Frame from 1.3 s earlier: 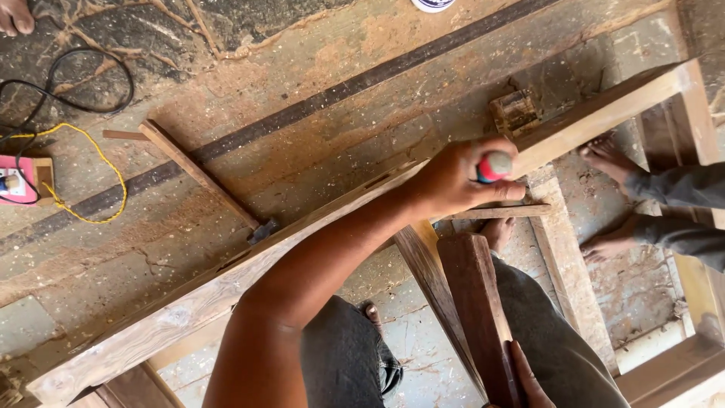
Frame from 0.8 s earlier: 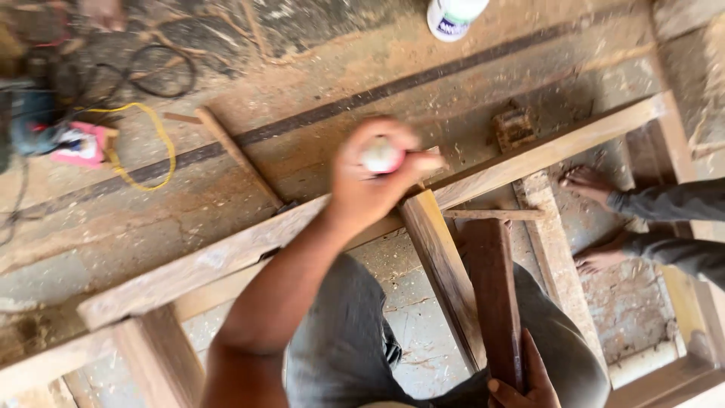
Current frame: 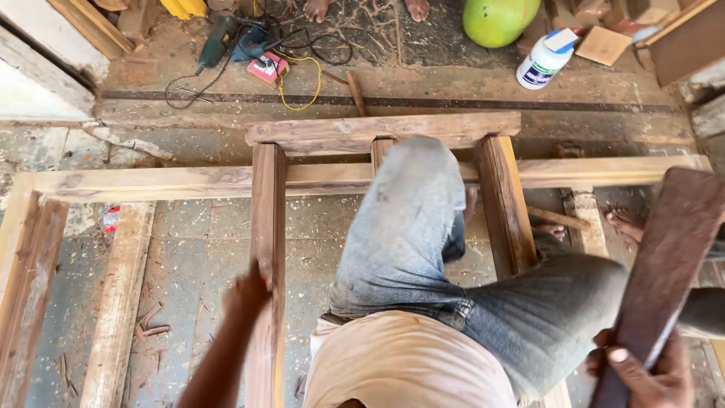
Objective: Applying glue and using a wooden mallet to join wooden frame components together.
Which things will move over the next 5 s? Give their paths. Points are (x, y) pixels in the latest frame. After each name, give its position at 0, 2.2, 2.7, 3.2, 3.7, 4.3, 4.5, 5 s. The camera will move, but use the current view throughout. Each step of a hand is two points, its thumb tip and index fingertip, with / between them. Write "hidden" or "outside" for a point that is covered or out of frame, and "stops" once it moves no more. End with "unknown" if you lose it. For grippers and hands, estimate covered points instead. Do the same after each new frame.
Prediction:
chisel with red and blue handle: (265, 280) hidden hidden (324, 107) (394, 121) (384, 118) (375, 129) (406, 129)
dark brown wooden mallet: (655, 289) (521, 169) stops
orange-brown streaked wooden mallet: hidden outside outside (595, 139) (492, 187) (507, 180) (498, 191) (506, 173)
right hand: (621, 348)/(648, 316) (581, 174)/(596, 169) (712, 94)/outside unknown

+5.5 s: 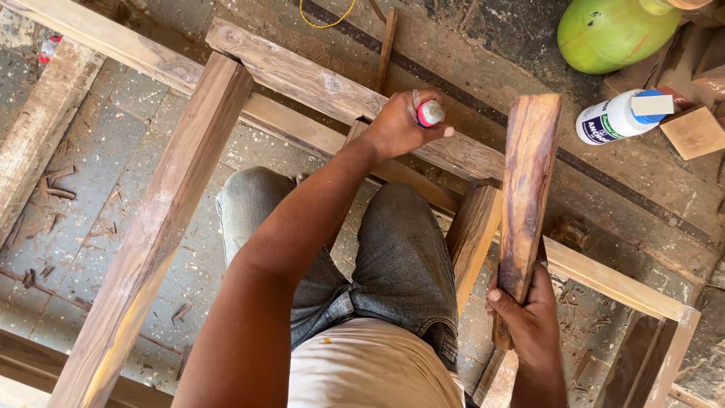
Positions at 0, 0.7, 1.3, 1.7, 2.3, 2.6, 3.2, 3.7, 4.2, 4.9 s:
chisel with red and blue handle: (429, 113) (430, 128) (425, 130) (423, 133) (415, 138) (402, 134) (390, 96) (394, 96) (376, 73) (390, 96)
orange-brown streaked wooden mallet: (523, 215) (585, 134) (694, 251) (487, 127) (655, 169) (467, 134) (465, 183) (471, 182) (477, 178) (492, 143)
left hand: (453, 134)/(437, 120) (450, 151)/(436, 135) (445, 155)/(429, 138) (436, 155)/(433, 133) (428, 159)/(419, 143) (414, 157)/(413, 138) (421, 109)/(401, 101) (427, 111)/(409, 103) (418, 93)/(405, 84) (418, 115)/(405, 109)
right hand: (494, 289)/(504, 264) (516, 256)/(540, 226) (568, 259)/(612, 223) (463, 226)/(488, 209) (477, 234)/(495, 226) (438, 231)/(467, 216) (444, 251)/(461, 240) (448, 253)/(464, 240) (451, 252)/(467, 239) (466, 252)/(492, 221)

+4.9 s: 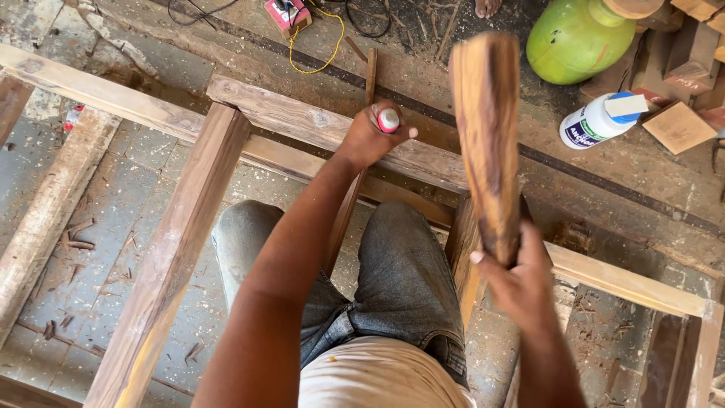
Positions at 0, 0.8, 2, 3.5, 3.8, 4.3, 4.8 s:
chisel with red and blue handle: (387, 121) (378, 140) hidden (350, 138) (335, 157) (338, 158) (330, 158)
orange-brown streaked wooden mallet: (491, 153) (426, 70) (336, 54) (454, 166) (456, 176) (451, 178) (386, 101)
left hand: (415, 136)/(402, 131) (404, 152)/(394, 145) (384, 162)/(384, 148) (363, 126)/(349, 111) (344, 143)/(329, 141) (350, 141)/(336, 146) (360, 145)/(349, 143)
right hand: (474, 258)/(496, 226) (450, 190)/(490, 165) (437, 216)/(466, 184) (461, 253)/(480, 236) (465, 259)/(483, 237) (463, 260)/(477, 242) (445, 226)/(477, 150)

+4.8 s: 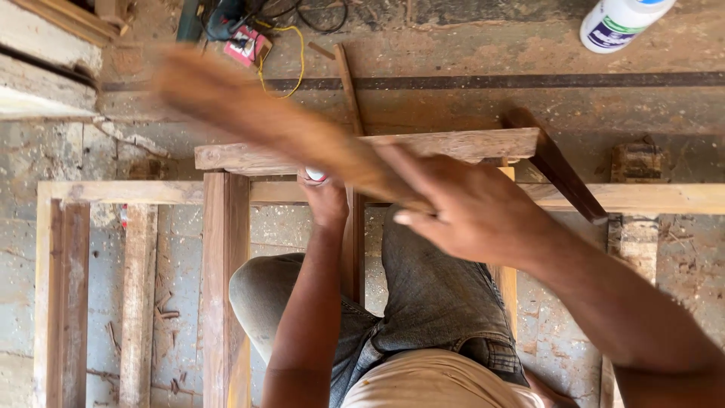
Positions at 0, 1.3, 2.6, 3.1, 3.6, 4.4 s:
chisel with red and blue handle: (316, 176) (322, 175) hidden hidden hidden (302, 164)
orange-brown streaked wooden mallet: (289, 130) (271, 110) (273, 151) (181, 139) (127, 217) (302, 119)
left hand: (339, 154)/(331, 155) (339, 151)/(328, 134) (351, 163)/(349, 156) (354, 158)/(352, 153) (354, 170)/(346, 159) (318, 146)/(301, 132)
right hand: (400, 223)/(395, 143) (386, 198)/(361, 133) (375, 193)/(318, 152) (345, 197)/(285, 148) (315, 223)/(269, 193) (400, 219)/(377, 148)

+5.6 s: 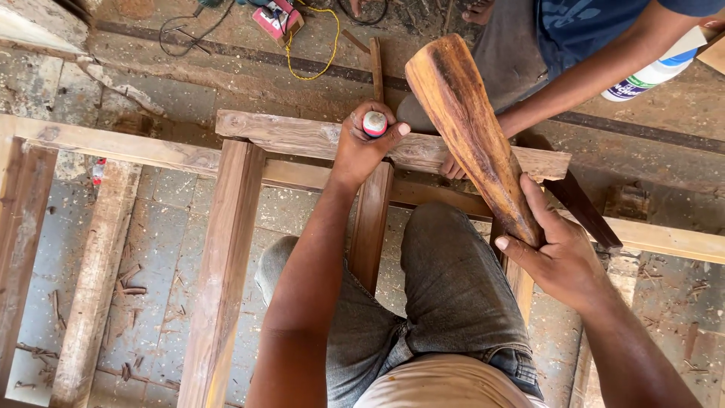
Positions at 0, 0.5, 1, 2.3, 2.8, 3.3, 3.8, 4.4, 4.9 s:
chisel with red and blue handle: (374, 125) (373, 130) hidden hidden (261, 104) (223, 130) (278, 111) outside (412, 71)
orange-brown streaked wooden mallet: (476, 142) (445, 126) (337, 121) (375, 130) (436, 182) (449, 210) (441, 197) (377, 304) (377, 301)
left hand: (406, 128)/(390, 124) (406, 133)/(392, 126) (396, 143)/(395, 131) (387, 130)/(382, 115) (286, 102)/(261, 85) (287, 143)/(294, 112) (287, 114)/(299, 97) (394, 6)/outside (426, 97)/(426, 73)
right hand: (498, 243)/(528, 173) (478, 235)/(505, 161) (416, 199)/(401, 135) (434, 210)/(429, 147) (454, 236)/(462, 207) (474, 253)/(493, 231) (436, 256)/(466, 237) (332, 318)/(356, 325) (331, 311)/(363, 319)

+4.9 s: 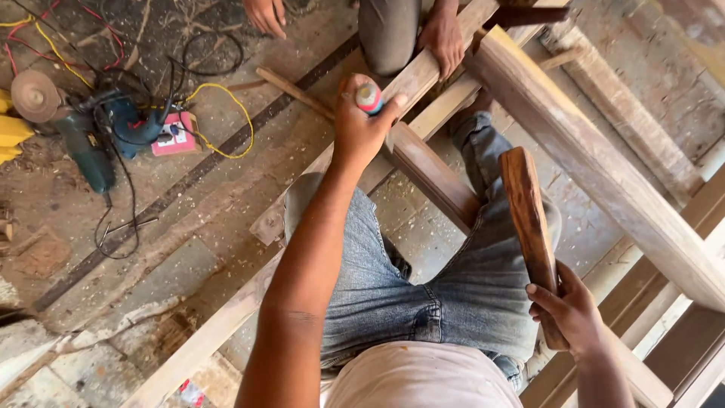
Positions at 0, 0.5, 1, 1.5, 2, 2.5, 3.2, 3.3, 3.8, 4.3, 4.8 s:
chisel with red and blue handle: (369, 100) (375, 112) (372, 112) (373, 115) (395, 120) (385, 127) (374, 134) (374, 134) (372, 133) (376, 135) hidden
orange-brown streaked wooden mallet: (534, 244) (523, 237) (518, 233) (515, 223) (505, 180) (399, 92) (394, 97) (316, 82) (274, 120) (275, 126) (305, 88)
left hand: (402, 100)/(382, 88) (407, 106)/(393, 108) (405, 106)/(391, 107) (405, 109)/(388, 111) (423, 125)/(407, 115) (411, 127)/(407, 116) (397, 134)/(390, 119) (393, 136)/(390, 126) (397, 138)/(391, 121) (402, 138)/(393, 131) (404, 139)/(395, 130)
right hand: (529, 288)/(539, 263) (523, 292)/(533, 266) (518, 291)/(533, 260) (517, 284)/(534, 248) (507, 263)/(529, 226) (448, 189)/(470, 143) (441, 184)/(466, 153) (429, 200)/(455, 152) (428, 201)/(440, 162) (423, 218)/(446, 169) (420, 198)/(445, 146)

